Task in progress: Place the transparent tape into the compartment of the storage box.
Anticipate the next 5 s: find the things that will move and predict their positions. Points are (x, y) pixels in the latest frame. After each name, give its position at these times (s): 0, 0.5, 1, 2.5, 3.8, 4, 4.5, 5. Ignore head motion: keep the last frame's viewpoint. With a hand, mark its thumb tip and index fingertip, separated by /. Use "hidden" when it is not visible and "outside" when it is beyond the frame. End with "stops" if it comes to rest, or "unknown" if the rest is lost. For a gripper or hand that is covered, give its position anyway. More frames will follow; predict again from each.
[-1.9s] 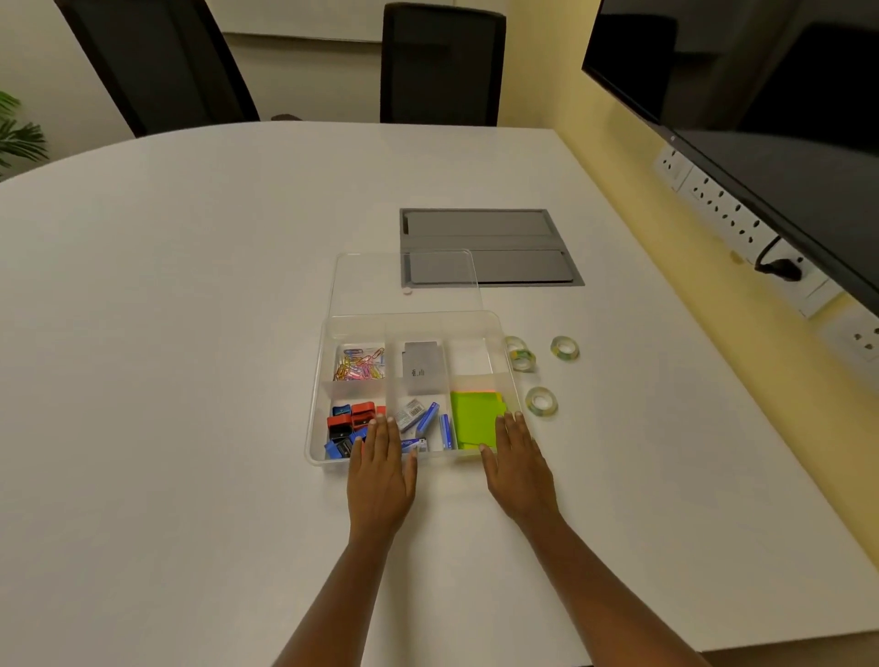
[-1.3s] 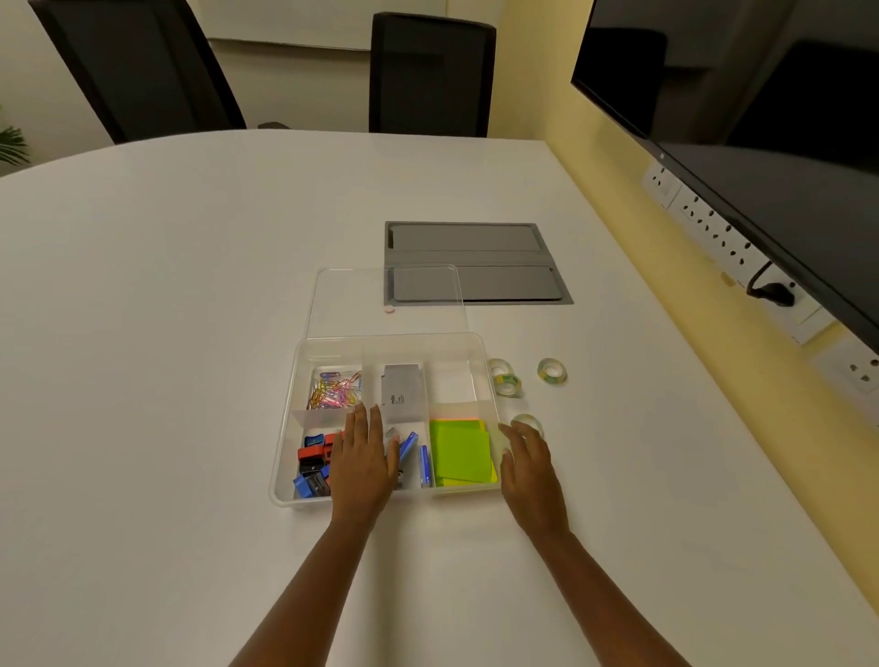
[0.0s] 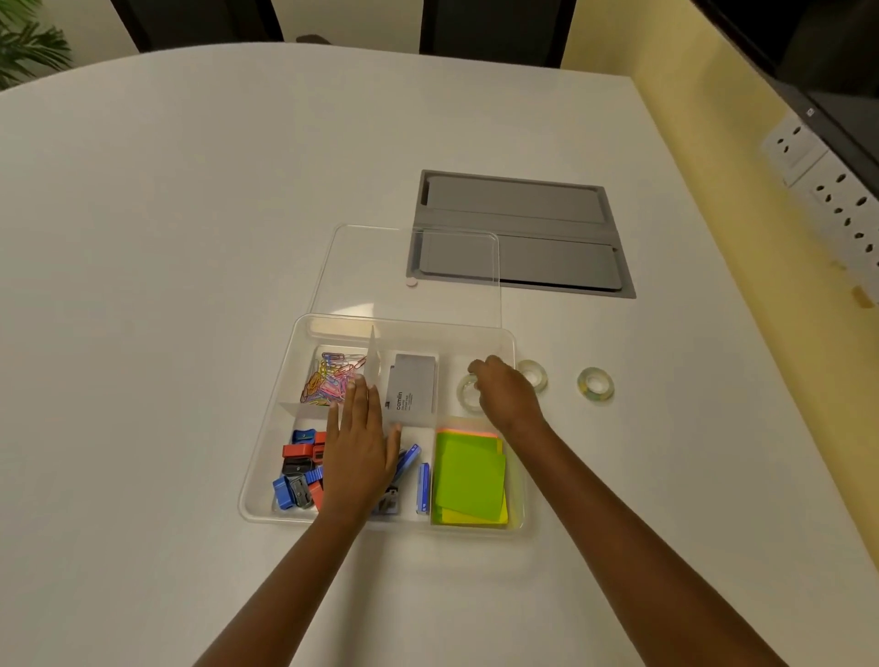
roll of transparent tape: (552, 460) (552, 460) (554, 413) (461, 399) stops
roll of transparent tape: (532, 375) (532, 375) (532, 375) (487, 342) (460, 370) stops
roll of transparent tape: (595, 384) (595, 384) (595, 384) (595, 384) (571, 366) (508, 366) (486, 396) (483, 400)
left hand: (401, 420)/(368, 379) (397, 415)/(375, 379) (395, 417)/(380, 390) (396, 415)/(383, 405) (395, 415)/(381, 411) (391, 418)/(380, 419) (396, 408)/(384, 416) (393, 407)/(385, 401)
right hand: (492, 381)/(473, 366) (552, 402)/(534, 384) (539, 413)/(552, 393) (489, 356)/(493, 344) (566, 376)/(573, 377) (505, 376)/(511, 371) (500, 401)/(493, 388) (478, 399)/(479, 377)

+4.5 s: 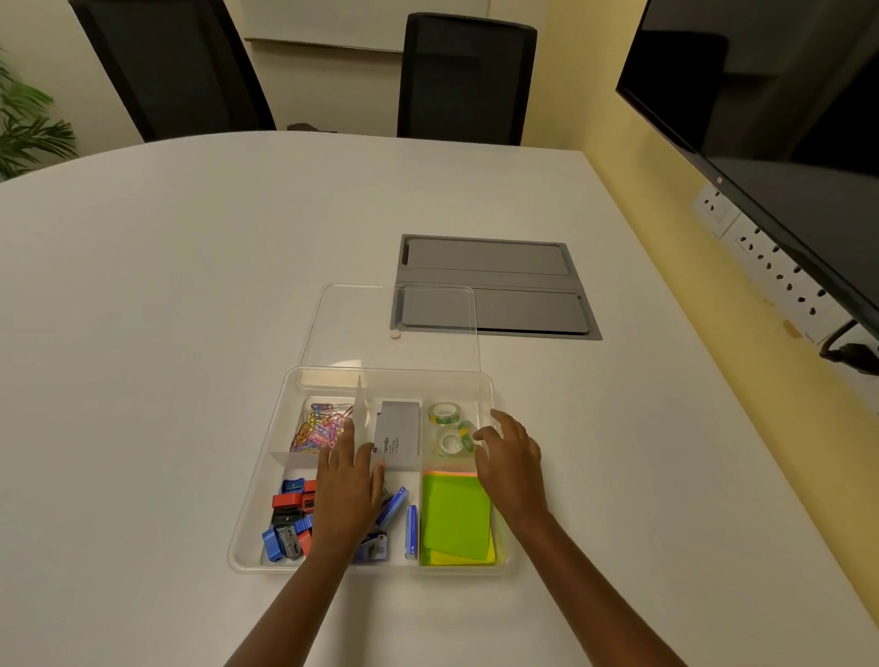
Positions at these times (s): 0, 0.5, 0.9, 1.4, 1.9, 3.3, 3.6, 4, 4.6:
right hand: (481, 440)/(475, 428) (461, 441)/(461, 419) (451, 441)/(447, 420) (465, 414)/(447, 404) (462, 450)/(464, 426) (468, 447)/(451, 414) (455, 430)/(464, 421) (465, 443)/(454, 417) (466, 447)/(458, 426)

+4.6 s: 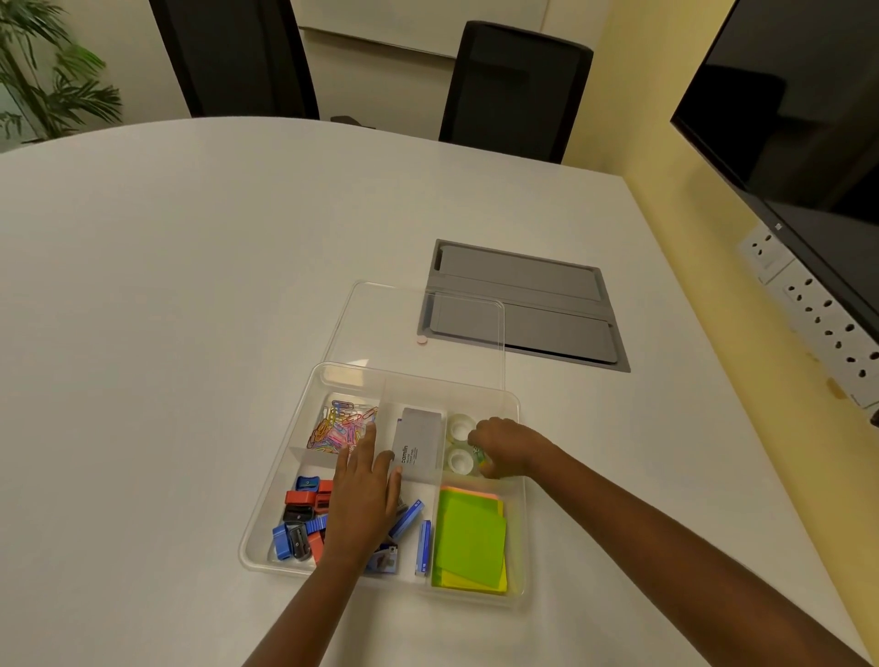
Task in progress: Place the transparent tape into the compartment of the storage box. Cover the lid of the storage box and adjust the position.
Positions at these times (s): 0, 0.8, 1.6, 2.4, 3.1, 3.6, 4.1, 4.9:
left hand: (394, 466)/(392, 453) (395, 458)/(393, 454) (395, 465)/(394, 458) (397, 461)/(395, 458) (395, 460)/(394, 460) (397, 458)/(395, 458) (362, 454)/(340, 415) (303, 441)/(288, 416)
right hand: (485, 466)/(478, 443) (486, 456)/(493, 443) (503, 448)/(489, 442) (492, 450)/(479, 435) (492, 443)/(479, 431) (508, 438)/(495, 422) (514, 477)/(531, 453) (501, 480)/(521, 453)

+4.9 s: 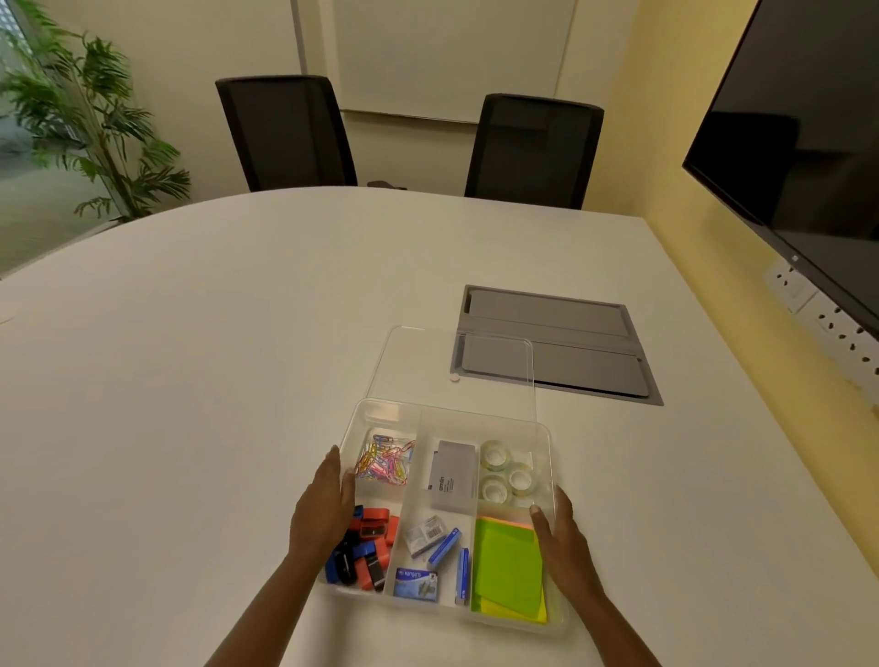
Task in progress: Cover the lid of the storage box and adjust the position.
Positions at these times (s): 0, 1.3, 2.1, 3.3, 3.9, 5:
clear plastic lid: (455, 373) (451, 334) (486, 343) (440, 491) (442, 509) (436, 513)
left hand: (350, 471)/(336, 448) (348, 332)/(359, 355) (345, 325)/(383, 361) (321, 494)/(319, 465) (314, 528)/(312, 499) (307, 574)/(312, 566)
right hand: (536, 510)/(555, 485) (541, 359)/(538, 349) (600, 365)/(591, 382) (559, 534)/(547, 509) (566, 563)/(564, 538) (555, 613)/(549, 570)

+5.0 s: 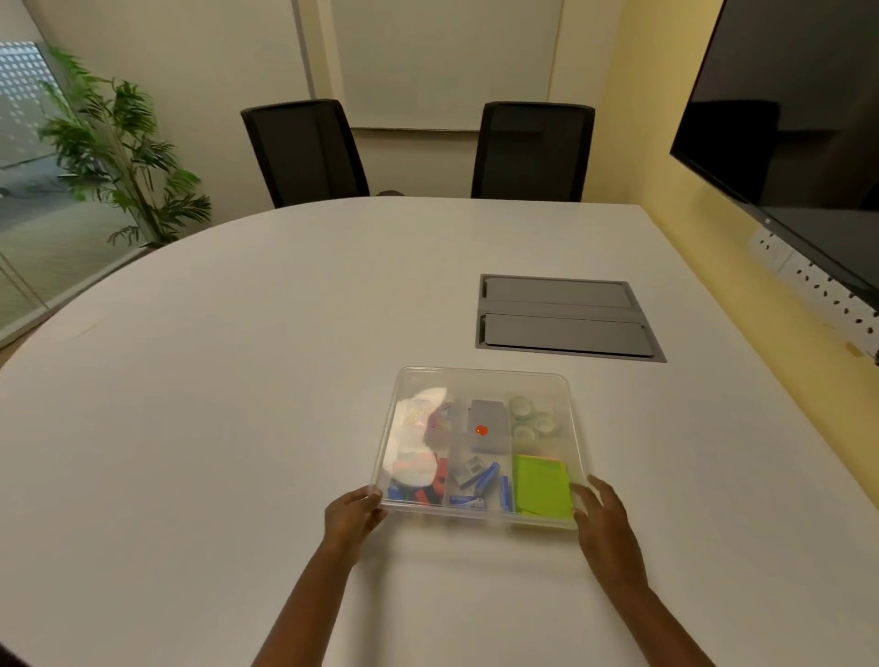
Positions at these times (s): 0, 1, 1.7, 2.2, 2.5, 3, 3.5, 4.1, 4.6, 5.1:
clear plastic storage box: (481, 451) (483, 459) (482, 472) (486, 474) (487, 476) (488, 479) (488, 473) (483, 457) (482, 453) (487, 399)
clear plastic lid: (481, 439) (483, 441) (482, 445) (484, 446) (484, 449) (484, 451) (484, 444) (480, 437) (479, 435) (485, 380)
left hand: (380, 495)/(381, 493) (386, 431)/(385, 435) (391, 406)/(393, 413) (393, 405)/(393, 411) (404, 379)/(410, 386) (407, 373)/(410, 380) (412, 390)/(398, 377) (410, 437)/(394, 413) (456, 504)/(436, 474) (461, 429)/(448, 392)
right hand: (583, 514)/(575, 485) (572, 420)/(580, 411) (557, 382)/(563, 393) (560, 390)/(565, 396) (561, 385)/(562, 404) (563, 383)/(556, 398) (561, 414)/(572, 406) (568, 446)/(580, 432) (501, 500)/(520, 499) (503, 445)/(515, 407)

